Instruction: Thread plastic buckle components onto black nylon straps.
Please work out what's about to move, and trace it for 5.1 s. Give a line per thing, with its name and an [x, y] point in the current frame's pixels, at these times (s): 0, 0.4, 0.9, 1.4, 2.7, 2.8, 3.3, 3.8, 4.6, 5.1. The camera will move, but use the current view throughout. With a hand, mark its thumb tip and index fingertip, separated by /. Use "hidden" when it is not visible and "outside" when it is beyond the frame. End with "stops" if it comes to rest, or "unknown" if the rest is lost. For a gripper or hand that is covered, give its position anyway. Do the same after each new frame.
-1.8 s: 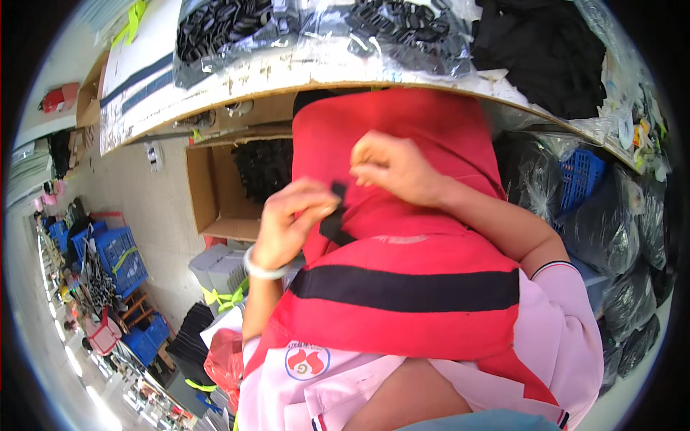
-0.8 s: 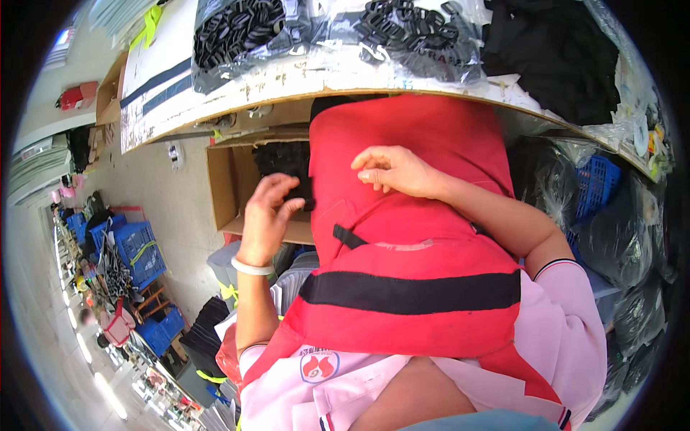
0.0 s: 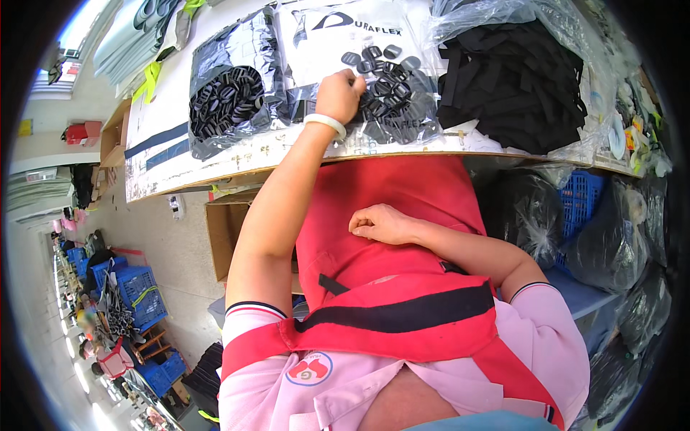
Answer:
handful of black plastic buckles: [361, 91] [335, 162] [358, 204] [368, 226] [348, 207] [347, 209] [346, 205] [340, 207] [344, 215] [345, 217]
black plastic buckle: hidden hidden hidden [384, 209] [359, 182] [360, 181] [367, 185] [363, 190] [361, 194] [362, 195]
left hand: [361, 77]/[351, 84] [331, 114]/[348, 124] [353, 178]/[361, 172] [374, 206]/[379, 213] [367, 196]/[368, 184] [363, 192]/[365, 182] [365, 197]/[362, 191] [361, 203]/[359, 197] [362, 206]/[350, 179] [361, 208]/[350, 182]
right hand: [358, 231]/[355, 229] [381, 186]/[374, 177] [368, 230]/[363, 220] [397, 200]/[385, 194] [371, 188]/[366, 190] [375, 184]/[372, 181] [378, 191]/[381, 197] [374, 193]/[378, 195] [372, 189]/[373, 196] [371, 187]/[366, 193]

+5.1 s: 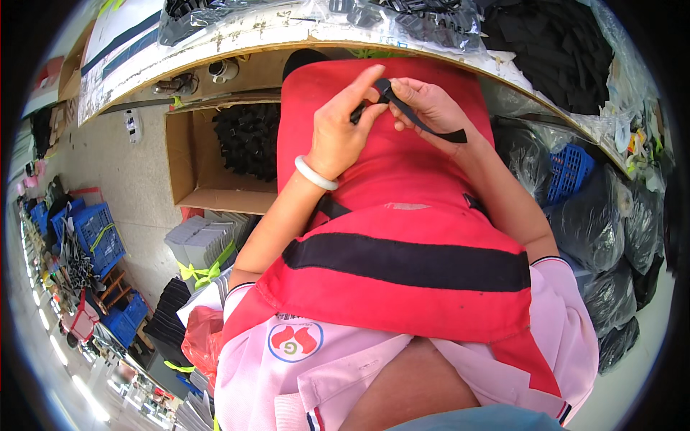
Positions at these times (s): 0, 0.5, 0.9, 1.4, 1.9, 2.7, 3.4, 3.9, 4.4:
handful of black plastic buckles: [358, 112] [360, 123] [341, 109] [333, 118] [334, 124] [336, 134] [331, 148] [326, 138] hidden
black plastic buckle: [383, 89] [374, 89] [378, 88] [368, 108] [360, 103] [374, 123] [372, 135] [359, 120] [363, 122]
black nylon strap: [418, 121] [392, 104] [383, 103] [365, 145] [366, 124] [369, 140] [367, 139] [358, 136] [365, 126]
left hand: [378, 105]/[374, 69] [371, 89]/[377, 88] [373, 102]/[374, 90] [362, 111]/[362, 101] [353, 103]/[352, 95] [366, 128]/[369, 117] [363, 137]/[366, 128] [357, 127]/[356, 116] [355, 130]/[357, 119]
right hand: [398, 81]/[386, 89] [402, 91]/[400, 91] [396, 88]/[391, 93] [392, 121]/[385, 114] [375, 130]/[383, 141] [385, 121]/[386, 131] [385, 113]/[381, 119] [376, 137]/[377, 142] [381, 119]/[375, 124]

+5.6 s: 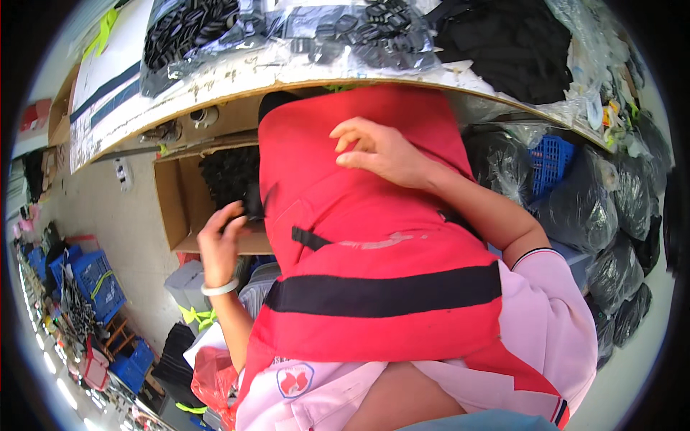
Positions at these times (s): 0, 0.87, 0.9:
left hand: [243, 218]/[244, 208] [344, 148]/[320, 88] [348, 150]/[326, 88]
right hand: [347, 154]/[344, 140] [366, 104]/[361, 99] [359, 124]/[353, 120]

